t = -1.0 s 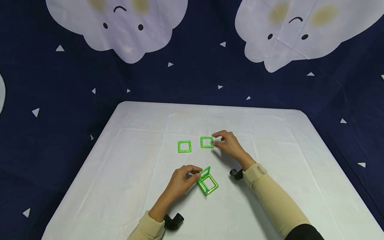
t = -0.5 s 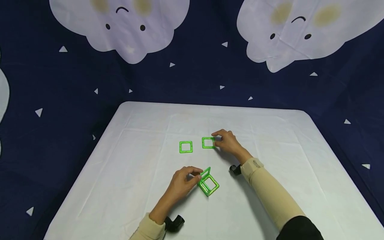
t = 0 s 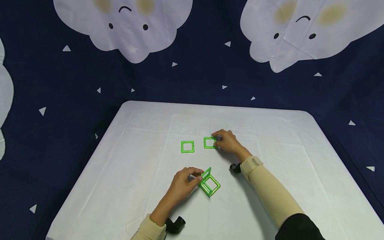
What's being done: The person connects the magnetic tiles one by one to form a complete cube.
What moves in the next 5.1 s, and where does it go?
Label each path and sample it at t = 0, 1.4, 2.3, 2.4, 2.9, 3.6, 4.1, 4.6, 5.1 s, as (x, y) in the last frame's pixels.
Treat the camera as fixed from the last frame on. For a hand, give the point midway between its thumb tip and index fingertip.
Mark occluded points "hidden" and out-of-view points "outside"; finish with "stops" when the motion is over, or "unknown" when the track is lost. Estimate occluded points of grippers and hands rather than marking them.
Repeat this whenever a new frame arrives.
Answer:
right hand: (214, 140) (213, 140) (215, 139) (215, 139) (215, 140) (216, 144) (216, 145) (218, 145) (221, 147)

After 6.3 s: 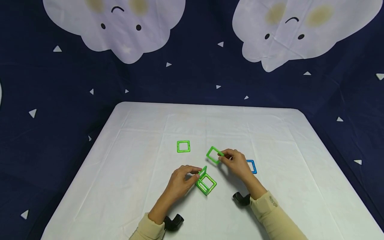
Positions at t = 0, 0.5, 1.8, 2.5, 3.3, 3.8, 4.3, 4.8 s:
green square magnetic tile: (215, 155) (216, 160) (215, 170) (213, 172) (212, 173) (211, 171) (210, 170) (210, 168)
right hand: (220, 157) (220, 162) (219, 172) (218, 174) (216, 176) (216, 172) (214, 169) (213, 167)

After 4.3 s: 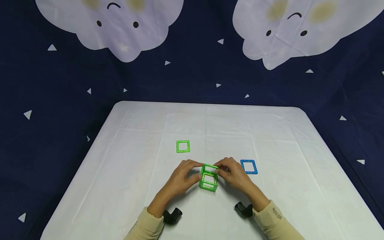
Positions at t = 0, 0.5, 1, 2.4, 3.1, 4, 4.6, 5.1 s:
right hand: (214, 170) (213, 168) (214, 165) (196, 141) (191, 142) (185, 145) stops

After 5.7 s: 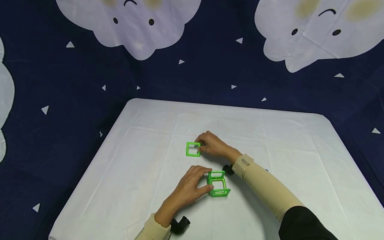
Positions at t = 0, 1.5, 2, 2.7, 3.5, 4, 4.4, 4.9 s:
green square magnetic tile: (193, 149) (201, 148) (209, 148) (224, 152) (231, 161) (233, 166) (234, 172) (235, 177)
right hand: (197, 146) (205, 148) (214, 149) (227, 154) (236, 164) (237, 168) (239, 174) (239, 179)

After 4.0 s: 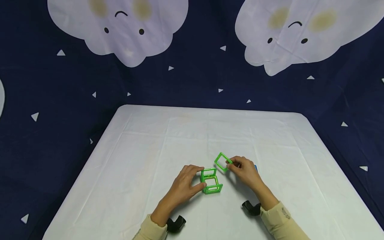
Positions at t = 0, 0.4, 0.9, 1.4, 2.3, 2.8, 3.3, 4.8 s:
green square magnetic tile: (223, 163) (224, 168) (225, 173) (225, 175) (223, 177) (221, 178) stops
right hand: (227, 165) (229, 170) (229, 175) (230, 178) (226, 182) (224, 184) (223, 184) (239, 171)

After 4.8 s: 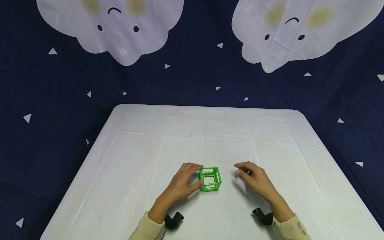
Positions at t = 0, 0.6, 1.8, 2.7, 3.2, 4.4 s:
blue square magnetic tile: (249, 170) (249, 170) (249, 169) (246, 166) (240, 165) (221, 166)
right hand: (237, 170) (251, 169) (254, 170) (252, 168) (245, 167) (225, 169)

